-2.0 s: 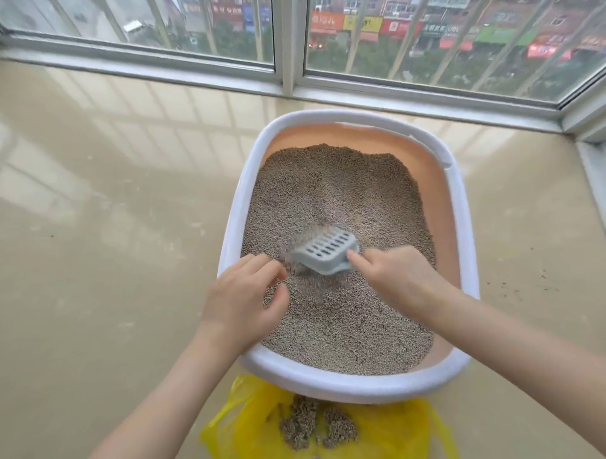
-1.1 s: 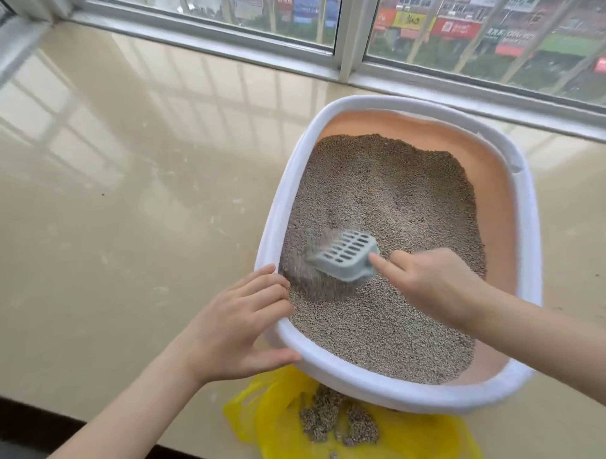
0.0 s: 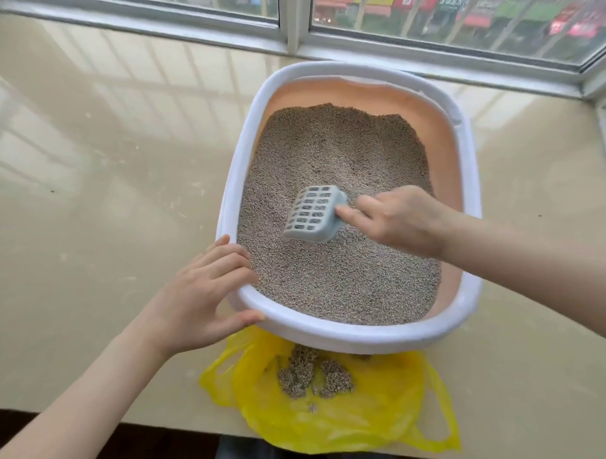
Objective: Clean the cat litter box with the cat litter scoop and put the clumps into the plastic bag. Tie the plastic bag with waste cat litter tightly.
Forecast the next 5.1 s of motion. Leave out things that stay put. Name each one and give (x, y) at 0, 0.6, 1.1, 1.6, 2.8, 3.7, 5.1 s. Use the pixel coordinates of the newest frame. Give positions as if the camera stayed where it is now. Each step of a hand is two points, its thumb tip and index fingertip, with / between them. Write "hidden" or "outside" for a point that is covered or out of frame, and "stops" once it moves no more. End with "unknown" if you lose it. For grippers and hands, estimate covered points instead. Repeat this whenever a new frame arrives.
light blue slotted litter scoop: (323, 214) (404, 232) (429, 250) (428, 260) (493, 302) stops
left hand: (267, 306)/(255, 280) (266, 306)/(253, 281) (269, 312)/(254, 285) (290, 332)/(285, 321) (240, 379)/(236, 386) unknown
right hand: (373, 211)/(344, 206) (474, 226)/(432, 226) (457, 263)/(450, 251) (431, 258)/(422, 254) (442, 422)/(449, 401) unknown

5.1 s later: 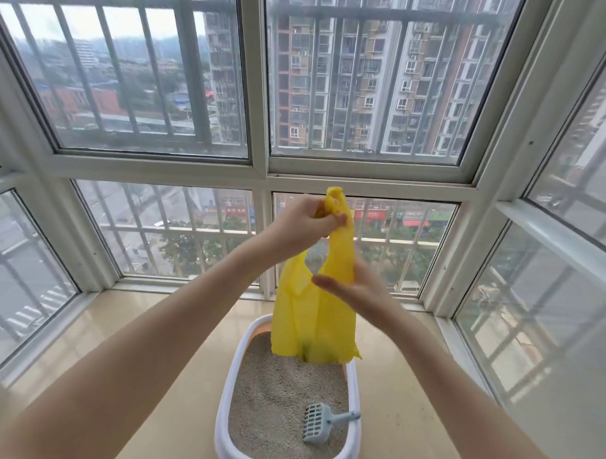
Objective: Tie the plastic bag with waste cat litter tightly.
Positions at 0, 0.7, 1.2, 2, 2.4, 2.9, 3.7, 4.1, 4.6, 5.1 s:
yellow plastic bag: (316, 308) (329, 327) (344, 399) (306, 366) (308, 367) (310, 372) (305, 379) (293, 391) (289, 382) (300, 355)
left hand: (342, 216)/(332, 232) (325, 307)/(306, 276) (363, 338)/(361, 349) (306, 335)/(308, 327) (320, 355)/(303, 323) (294, 343)/(291, 347) (292, 320)/(302, 330) (283, 318)/(286, 335) (274, 314)/(273, 325) (277, 312)/(286, 325)
right hand: (312, 274)/(319, 253) (348, 280)/(333, 283) (336, 364)/(336, 345) (312, 330)/(309, 321) (312, 324)/(311, 321) (313, 335)/(309, 316) (302, 326)/(300, 326) (303, 348)/(294, 337) (302, 338)/(301, 330) (340, 299)/(345, 307)

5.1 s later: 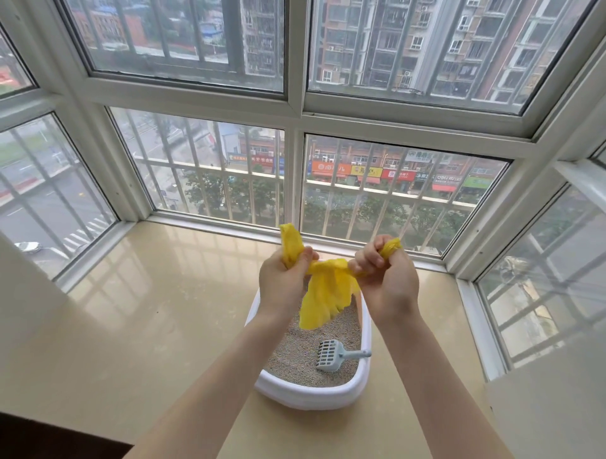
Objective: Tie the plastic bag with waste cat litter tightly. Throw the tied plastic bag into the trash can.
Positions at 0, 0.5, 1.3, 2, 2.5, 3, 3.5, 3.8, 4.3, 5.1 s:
yellow plastic bag: (328, 290) (318, 321) (346, 283) (356, 304) (397, 297) (361, 283) (327, 278) (359, 313) outside hidden
left hand: (309, 247)/(316, 261) (295, 249)/(294, 267) (361, 281)/(347, 270) (351, 283)/(352, 297) (385, 289)/(392, 297) (352, 264)/(360, 273) (332, 276)/(326, 276) (318, 277)/(323, 273) (561, 452)/(564, 446) unknown
right hand: (374, 241)/(379, 248) (393, 250)/(390, 256) (347, 195)/(364, 207) (419, 201)/(394, 194) (384, 294)/(382, 259) (378, 293)/(377, 274) (331, 252)/(330, 257) (374, 296)/(375, 297) outside unknown

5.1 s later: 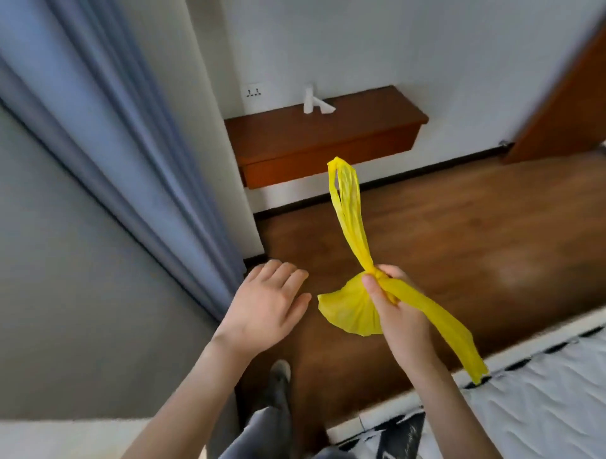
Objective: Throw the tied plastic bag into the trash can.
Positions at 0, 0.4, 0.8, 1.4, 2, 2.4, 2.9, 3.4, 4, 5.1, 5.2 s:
yellow plastic bag: (358, 301) (378, 226) (433, 187) outside outside outside outside outside outside outside hidden
left hand: (306, 293)/(301, 277) (328, 196)/(328, 191) (381, 161)/(380, 165) (574, 121)/(566, 126) outside outside outside outside outside unknown
right hand: (367, 277)/(367, 273) (391, 214)/(392, 215) (455, 178)/(458, 173) outside outside outside outside outside outside unknown

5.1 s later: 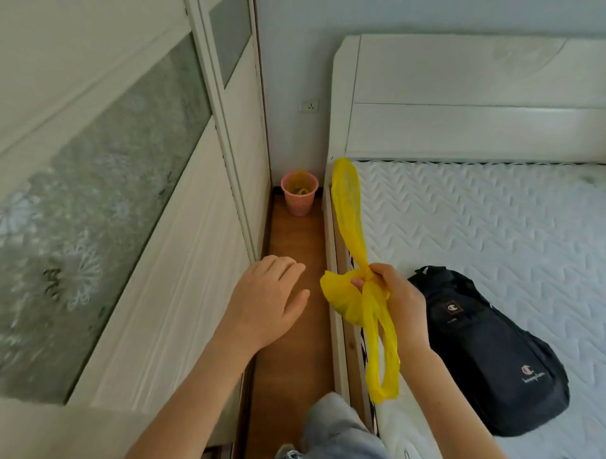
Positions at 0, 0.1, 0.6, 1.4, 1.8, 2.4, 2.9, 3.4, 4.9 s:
yellow plastic bag: (355, 295) (349, 259) (350, 145) (321, 64) (314, 58) (302, 116) (300, 159) (298, 184) (299, 170)
left hand: (304, 289)/(300, 268) (305, 261)/(301, 244) (317, 156)/(311, 149) (303, 81)/(301, 82) (313, 61)/(308, 58) (303, 129)/(303, 128) (300, 165)/(302, 163) (298, 188)/(297, 187) (302, 93)/(300, 96)
right hand: (352, 280)/(365, 269) (353, 246)/(356, 242) (354, 156)/(350, 156) (325, 74)/(327, 82) (313, 84)/(315, 82) (304, 118)/(300, 112) (303, 165)/(301, 159) (301, 186)/(299, 185) (303, 95)/(302, 95)

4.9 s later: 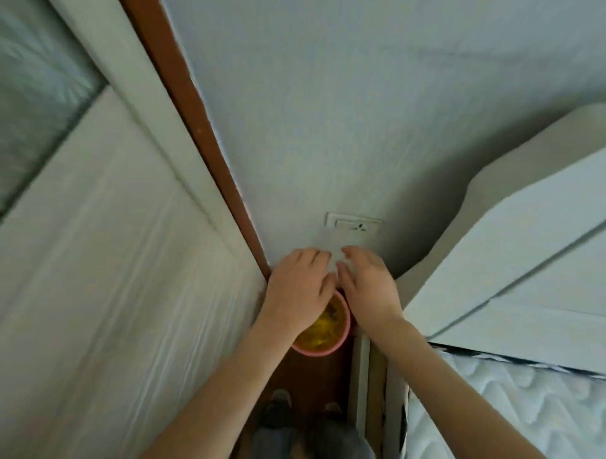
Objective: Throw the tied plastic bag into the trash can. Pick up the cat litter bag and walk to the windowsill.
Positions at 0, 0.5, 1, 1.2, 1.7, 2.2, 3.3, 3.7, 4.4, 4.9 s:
left hand: (334, 272)/(329, 256) (280, 279)/(252, 165) outside/(164, 371) outside/(104, 418) outside unknown
right hand: (338, 263)/(339, 249) (376, 227)/(387, 155) (251, 381)/(259, 307) (169, 407)/(178, 330) outside/(17, 439) unknown

